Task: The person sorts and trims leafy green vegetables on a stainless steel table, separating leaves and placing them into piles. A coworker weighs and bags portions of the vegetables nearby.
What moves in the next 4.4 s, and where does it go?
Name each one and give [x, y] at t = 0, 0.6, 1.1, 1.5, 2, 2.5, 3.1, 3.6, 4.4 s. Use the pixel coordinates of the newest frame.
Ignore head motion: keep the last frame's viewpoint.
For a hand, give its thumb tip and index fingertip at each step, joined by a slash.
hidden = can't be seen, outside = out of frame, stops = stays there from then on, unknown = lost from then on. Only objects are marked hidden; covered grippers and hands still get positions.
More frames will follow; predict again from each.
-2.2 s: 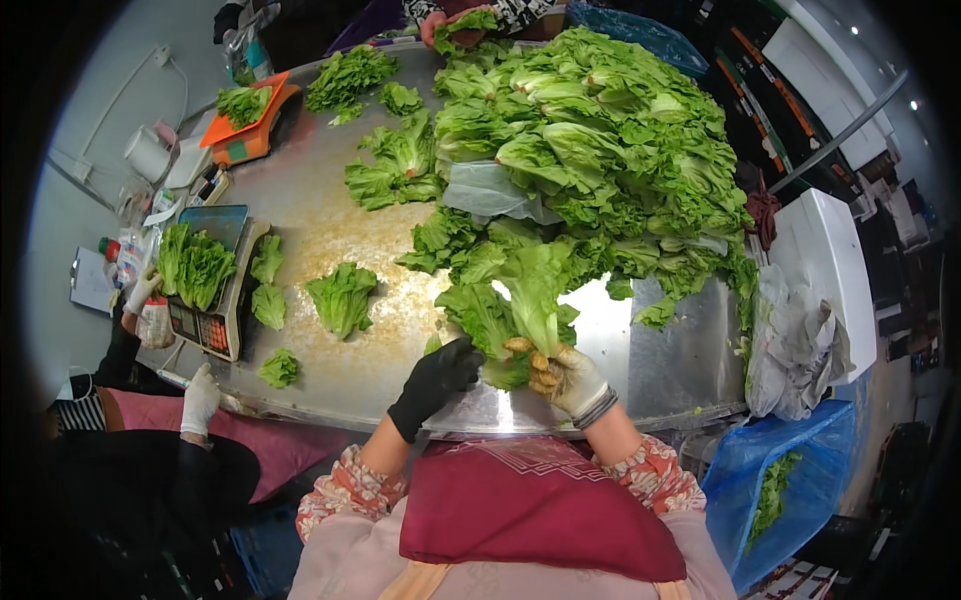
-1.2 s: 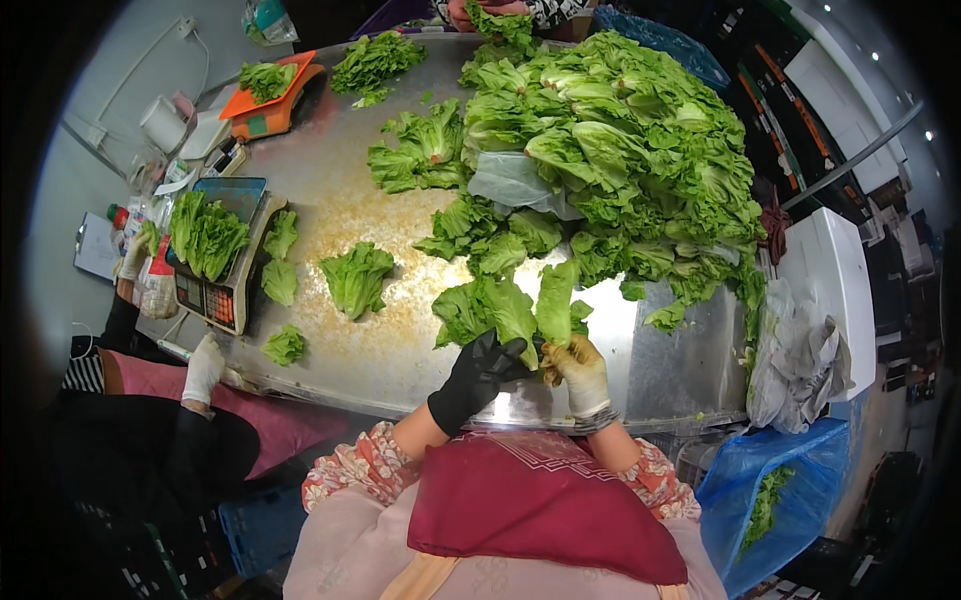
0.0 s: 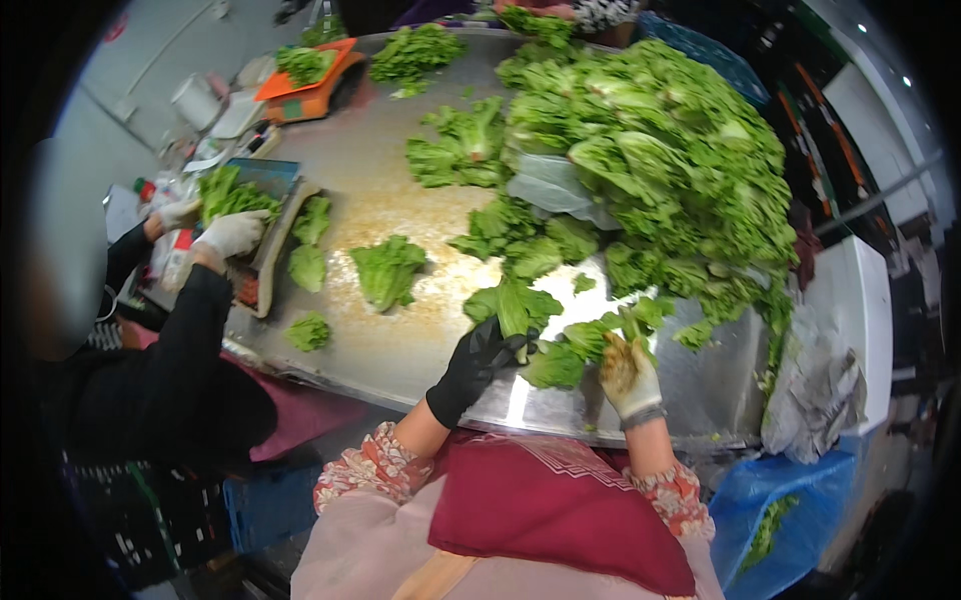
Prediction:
slender lettuce head: [514, 307] [358, 264] [356, 274] stops
large leafy lettuce head: [485, 306] [485, 306] [510, 318] [495, 324] [525, 316] [580, 305] [555, 323] [555, 340] [566, 349]
left hand: [516, 339]/[522, 313] [380, 275]/[353, 253] [472, 334]/[470, 316] [491, 352]/[498, 330] [506, 344]/[512, 323] [538, 360]/[536, 319] [513, 326]/[544, 317] [506, 322]/[539, 319] [509, 337]/[537, 331]
right hand: [639, 337]/[614, 335] [550, 362]/[553, 343] [534, 348]/[539, 333] [522, 359]/[527, 353] [546, 358]/[557, 337] [560, 347]/[562, 338] [559, 359]/[566, 339] [596, 347]/[597, 338] [556, 370]/[568, 351]

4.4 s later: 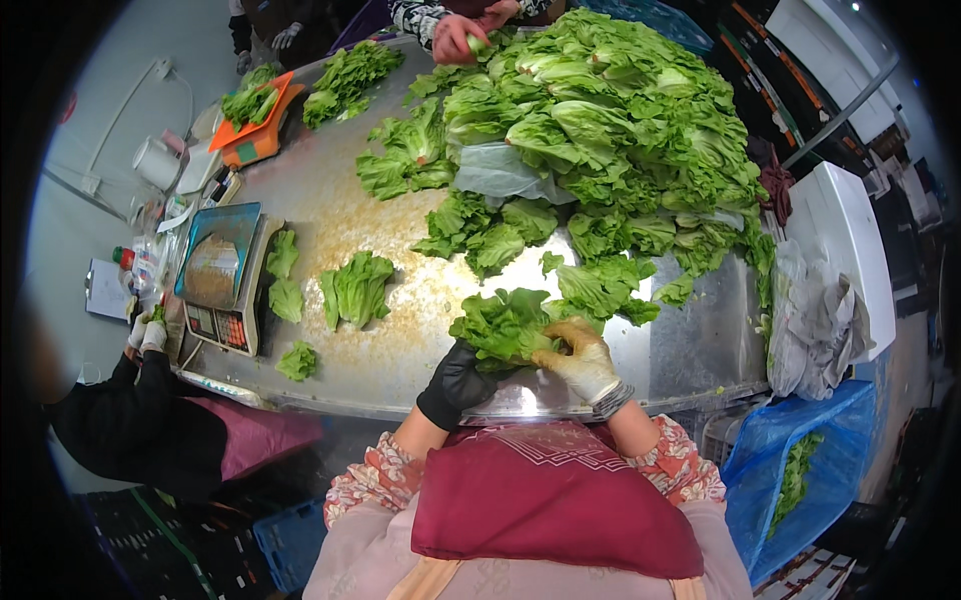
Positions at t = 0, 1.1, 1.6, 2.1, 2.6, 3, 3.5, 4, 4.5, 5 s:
large leafy lettuce head: [505, 327] [509, 289] [488, 296] [510, 299] [468, 308] [488, 305] [441, 305] [300, 296] stops
bunch of loose outer lettuce leaves: [604, 291] [604, 291] [604, 291] [604, 291] [604, 291] [604, 291] [604, 291] [582, 293] [657, 295] [711, 321]
left hand: [483, 328]/[511, 318] [501, 334]/[513, 312] [479, 319]/[500, 309] [517, 352]/[520, 328] [488, 331]/[495, 303] [516, 354]/[526, 339] [464, 329]/[477, 301] [323, 306]/[294, 298] [476, 279]/[463, 250] [498, 266]/[501, 234]
right hand: [536, 353]/[545, 332] [526, 347]/[532, 331] [570, 319]/[561, 319] [534, 346]/[541, 334] [571, 315]/[565, 314] [526, 347]/[520, 357] [489, 338]/[489, 363] [491, 363]/[483, 325] [627, 316]/[615, 303] [633, 311]/[634, 281]

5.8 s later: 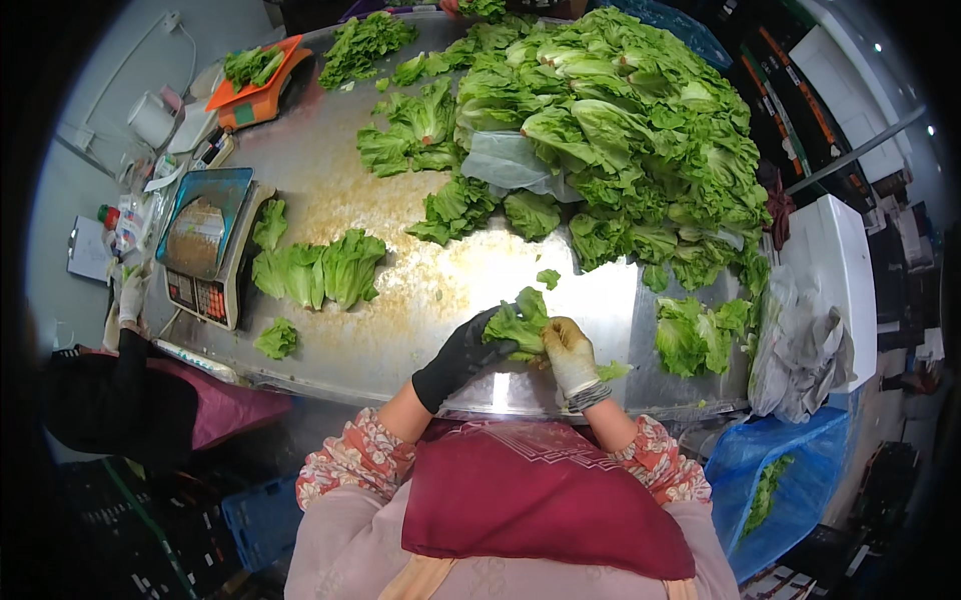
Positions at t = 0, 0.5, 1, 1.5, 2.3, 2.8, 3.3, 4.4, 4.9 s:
small lettuce head: [517, 324] [516, 317] [488, 331] [487, 321] [429, 284] [310, 262] [307, 271] stops
round dark green lettuce head: [532, 214] [532, 214] [532, 214] [532, 214] [532, 214] [532, 214] [523, 216] [484, 289] [453, 295]
left hand: [511, 346]/[517, 312] [501, 343]/[497, 293] [507, 359]/[518, 329] [494, 360]/[501, 336] [435, 309]/[441, 297] [342, 282]/[309, 262] [480, 334]/[454, 292] [485, 332]/[484, 306] [460, 320]/[473, 311]
right hand: [547, 328]/[543, 324] [544, 330]/[530, 326] [521, 353]/[526, 332] [517, 337]/[502, 354] [564, 299]/[548, 290] [726, 279]/[704, 242] [527, 236]/[544, 202] [492, 321]/[497, 327] [520, 311]/[510, 318]

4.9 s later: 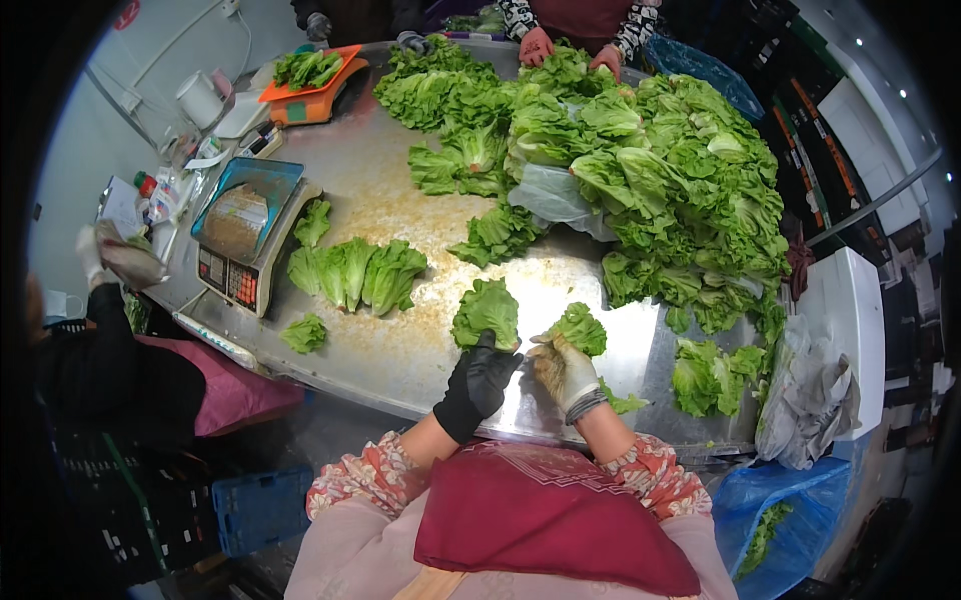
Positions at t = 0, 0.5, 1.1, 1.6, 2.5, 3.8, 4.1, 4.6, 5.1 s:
round dark green lettuce head: [486, 315] [506, 315] [509, 333] [496, 333] [501, 333] [516, 326] [363, 262] [362, 249] [335, 257]
small lettuce leaf scraps: [580, 330] [580, 330] [580, 330] [580, 330] [580, 330] [580, 330] [580, 330] [549, 328] [555, 335]
left hand: [489, 340]/[503, 332] [505, 348]/[513, 341] [488, 329]/[510, 309] [480, 333]/[497, 312] [482, 332]/[513, 321] [512, 349]/[499, 312] [394, 284]/[359, 263] [386, 247]/[359, 221] [359, 248]/[346, 247]
right hand: [549, 337]/[538, 343] [539, 341]/[538, 337] [536, 361]/[526, 351] [558, 338]/[545, 330] [533, 365]/[536, 359] [521, 368]/[523, 353] [516, 376]/[506, 363] [530, 338]/[541, 295] [546, 351]/[548, 313]

